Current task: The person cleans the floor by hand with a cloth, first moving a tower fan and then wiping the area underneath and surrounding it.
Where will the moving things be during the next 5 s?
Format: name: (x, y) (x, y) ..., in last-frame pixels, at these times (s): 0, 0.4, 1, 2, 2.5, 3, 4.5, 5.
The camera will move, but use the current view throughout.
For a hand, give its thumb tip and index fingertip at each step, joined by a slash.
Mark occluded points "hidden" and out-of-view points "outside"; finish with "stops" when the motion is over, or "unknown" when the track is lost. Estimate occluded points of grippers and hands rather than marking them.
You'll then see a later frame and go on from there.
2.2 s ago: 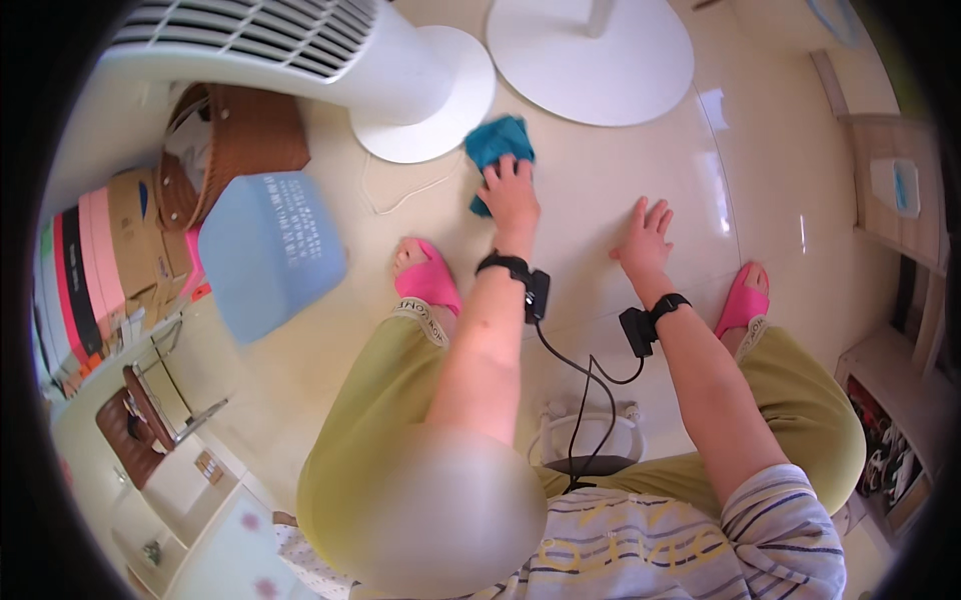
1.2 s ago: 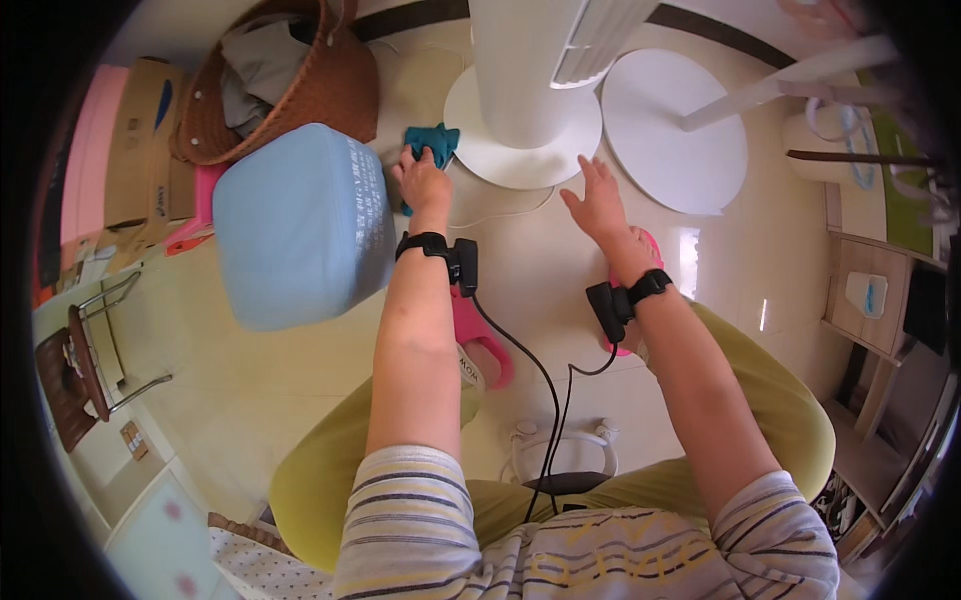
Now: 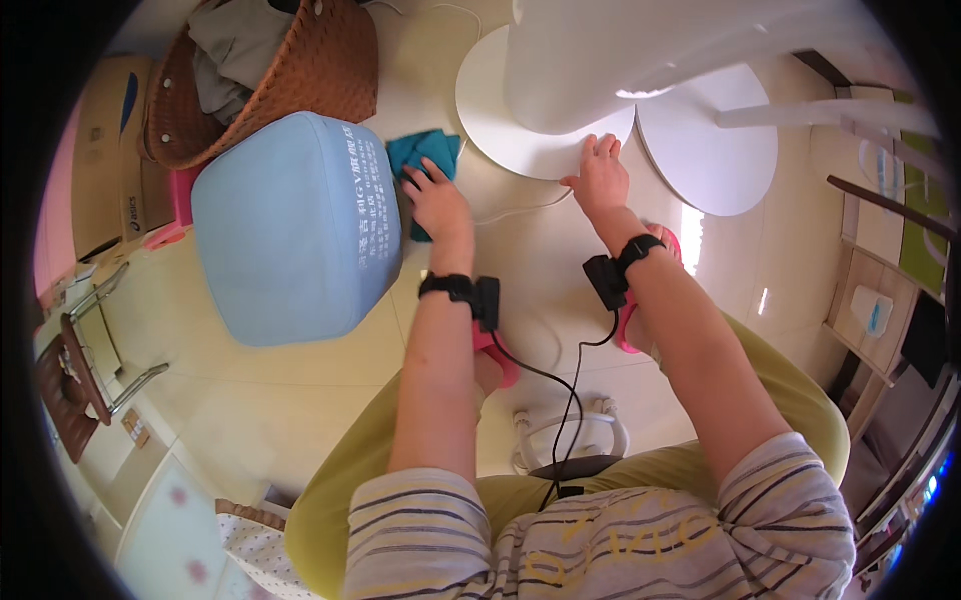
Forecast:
teal cleaning cloth: (423, 165) (508, 233) (458, 184) (412, 195) (451, 216) (539, 284) stops
white tower fan: (631, 37) (631, 37) (631, 37) outside outside outside outside hidden
left hand: (439, 184)/(421, 159) (517, 257)/(508, 228) (462, 214)/(466, 175) (403, 198)/(386, 168) (435, 236)/(459, 213) (545, 170)/(500, 132) (423, 47)/(403, 29) (387, 69)/(388, 53)
right hand: (566, 182)/(593, 140) (581, 190)/(589, 134) (606, 200)/(586, 141) (591, 116)/outside unknown

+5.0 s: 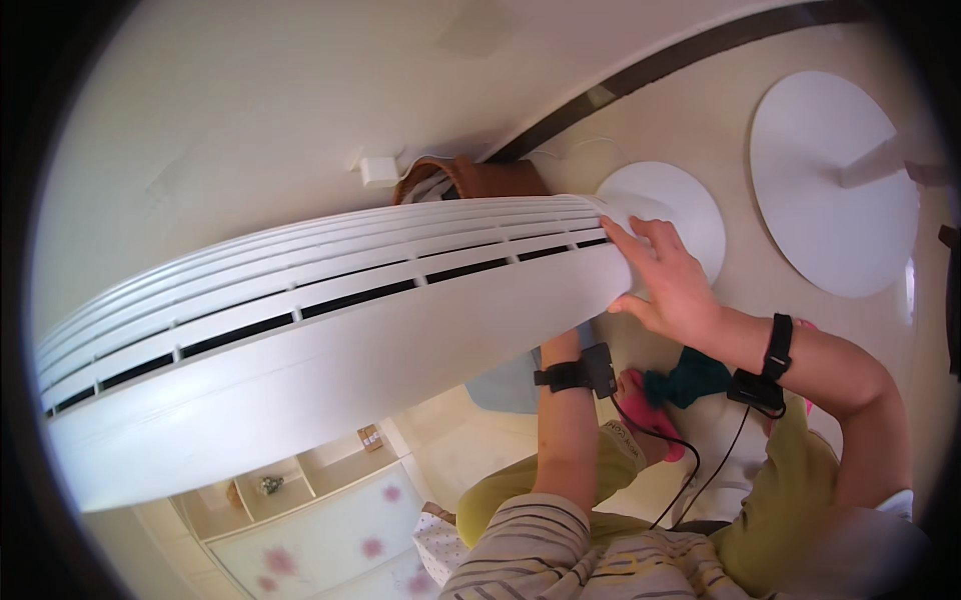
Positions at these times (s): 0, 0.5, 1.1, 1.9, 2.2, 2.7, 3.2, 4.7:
white tower fan: (368, 307) (330, 322) (265, 133) (226, 192) (234, 182) (239, 158) (240, 152) (324, 208)
left hand: (506, 261)/(511, 238) (538, 299)/(544, 277) (537, 320)/(471, 305) (408, 278)/(415, 236) (415, 268)/(422, 235) (421, 264)/(422, 228) (402, 268)/(429, 217) (351, 237)/(373, 192)
right hand: (623, 305)/(614, 223) (621, 312)/(627, 235) (447, 137)/(468, 151) (442, 180)/(458, 155) (445, 194)/(468, 155) (450, 202)/(462, 158) (465, 199)/(482, 150) (423, 281)/(486, 204)

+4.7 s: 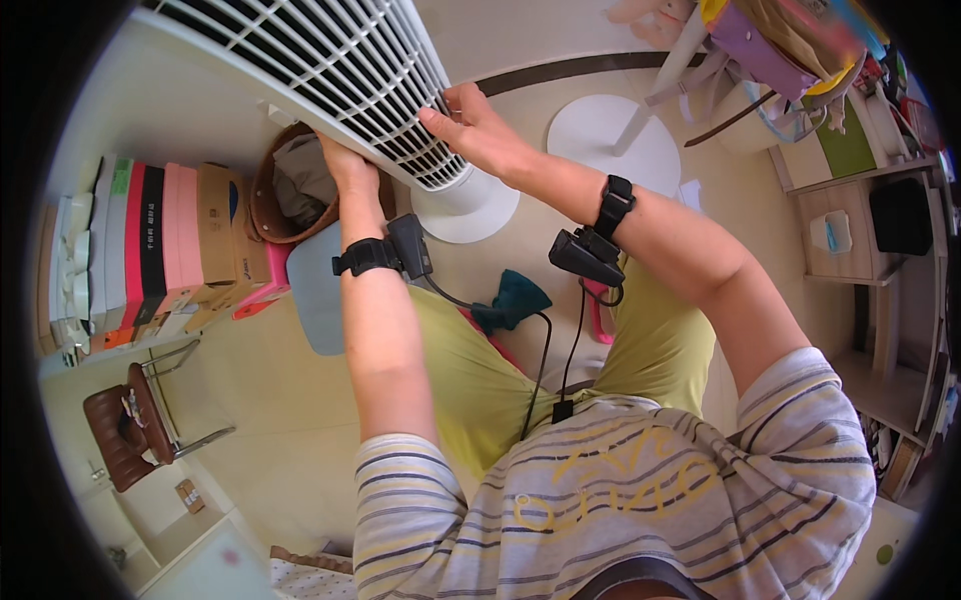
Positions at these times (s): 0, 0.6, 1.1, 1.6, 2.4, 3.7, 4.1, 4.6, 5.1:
teal cleaning cloth: (512, 301) (512, 301) (517, 301) (529, 186) (455, 122) (544, 154) (525, 265) stops
white tower fan: (338, 67) (398, 146) (398, 146) (398, 146) (398, 146) (398, 146) (398, 146) (425, 158) (455, 116)
left hand: (316, 112)/(336, 94) (420, 213)/(421, 222) (514, 305)/(502, 280) (522, 188)/(501, 177) (480, 130)/(467, 119) (547, 178)/(555, 161) (529, 287)/(533, 270) (368, 177)/(377, 157) (461, 183)/(437, 184)
right hand: (421, 115)/(447, 102) (503, 63)/(504, 72) (562, 177)/(562, 181) (524, 167)/(525, 172) (573, 176)/(568, 152) (601, 180)/(599, 172) (550, 182)/(547, 175) (470, 123)/(455, 106) (486, 70)/(467, 75)

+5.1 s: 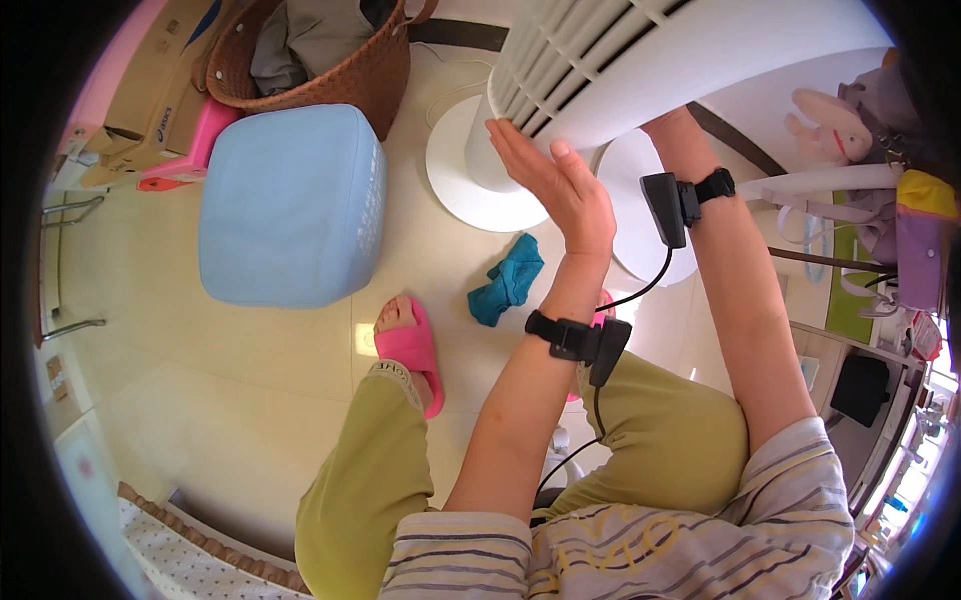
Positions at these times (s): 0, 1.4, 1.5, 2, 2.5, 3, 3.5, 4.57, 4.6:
teal cleaning cloth: (506, 280) (506, 280) (506, 280) (506, 280) (435, 259) (558, 233) (595, 176) (607, 229) (605, 227)
white tower fan: (608, 52) (620, 75) (618, 80) (539, 62) stops
left hand: (560, 143)/(502, 122) (536, 116)/(495, 95) (539, 123)/(491, 105) (521, 175)/(483, 147) (452, 271)/(447, 248) (561, 249)/(582, 232) (592, 186)/(610, 168) (601, 235)/(622, 235) (598, 237)/(621, 235)
right hand: (646, 36)/(612, 25) (694, 33)/(656, 19) (683, 34)/(643, 19) (645, 58)/(607, 51) (611, 252)/(615, 241) (605, 259)/(606, 248) (610, 261)/(608, 254) (632, 263)/(637, 251) (632, 263)/(639, 250)

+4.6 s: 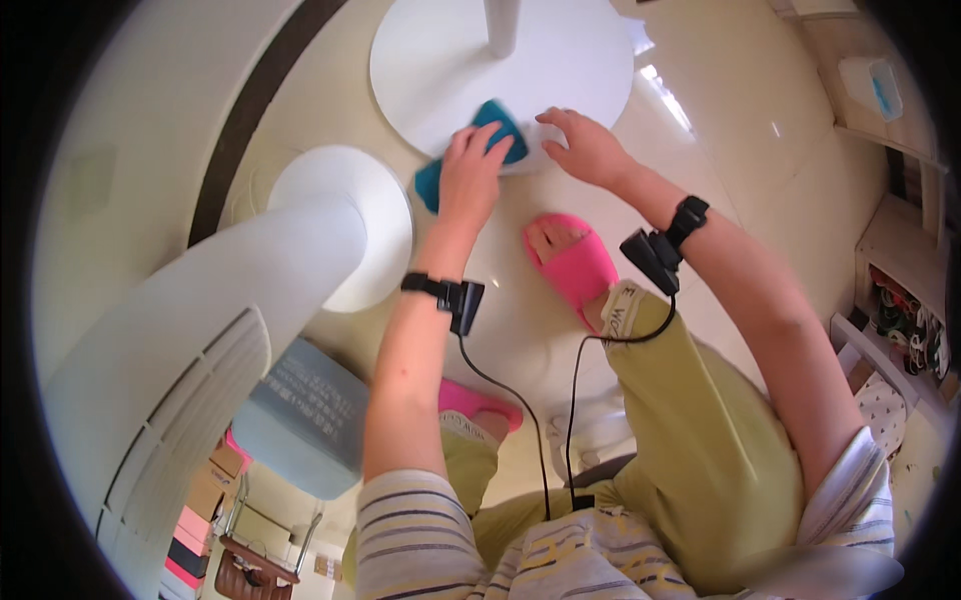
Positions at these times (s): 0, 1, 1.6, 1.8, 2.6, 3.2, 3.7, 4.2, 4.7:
teal cleaning cloth: (473, 151) (464, 165) (515, 173) (503, 163) (332, 77) (455, 84) (336, 59) (393, 48) (469, 197)
white coat stand with round base: (502, 52) (562, 68) (621, 90) (628, 97) stops
left hand: (482, 165)/(500, 135) (483, 175)/(464, 138) (535, 188)/(526, 149) (499, 182)/(495, 143) (352, 67)/(311, 59) (456, 96)/(479, 74) (359, 45)/(342, 28) (403, 48)/(415, 20) (483, 203)/(504, 188)
right hand: (545, 147)/(540, 118) (568, 29)/(583, 32) (658, 65)/(671, 72) (666, 78)/(677, 82) (544, 93)/(553, 50) (550, 109)/(548, 54) (536, 115)/(537, 56) (544, 113)/(548, 55) (549, 99)/(550, 53)

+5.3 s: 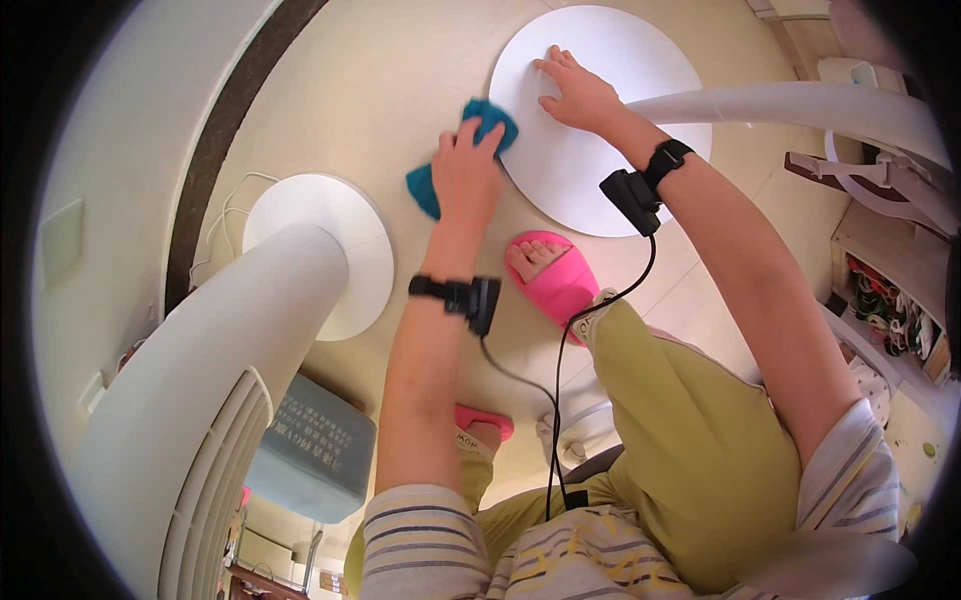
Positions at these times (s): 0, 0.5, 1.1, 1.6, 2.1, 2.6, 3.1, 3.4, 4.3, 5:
teal cleaning cloth: (466, 151) (474, 100) (458, 103) (460, 101) (436, 191) (428, 184) (448, 232) (453, 246) (462, 282) (475, 265)
white coat stand with round base: (613, 115) (613, 115) (613, 115) (613, 115) (613, 115) (613, 115) (613, 115) (613, 115) (618, 123) (497, 78)
left hand: (483, 160)/(500, 132) (504, 93)/(505, 74) (492, 82)/(480, 73) (496, 76)/(476, 69) (481, 190)/(481, 176) (442, 199)/(451, 171) (459, 248)/(477, 214) (448, 257)/(455, 223) (479, 264)/(473, 234) (460, 175)/(394, 147)
right hand: (545, 100)/(537, 62) (540, 98)/(533, 64) (541, 103)/(535, 65) (542, 104)/(533, 66) (543, 104)/(531, 66) (544, 106)/(532, 68) (534, 105)/(530, 73) (595, 138)/(588, 132) (647, 90)/(658, 91) (487, 25)/(504, 20)

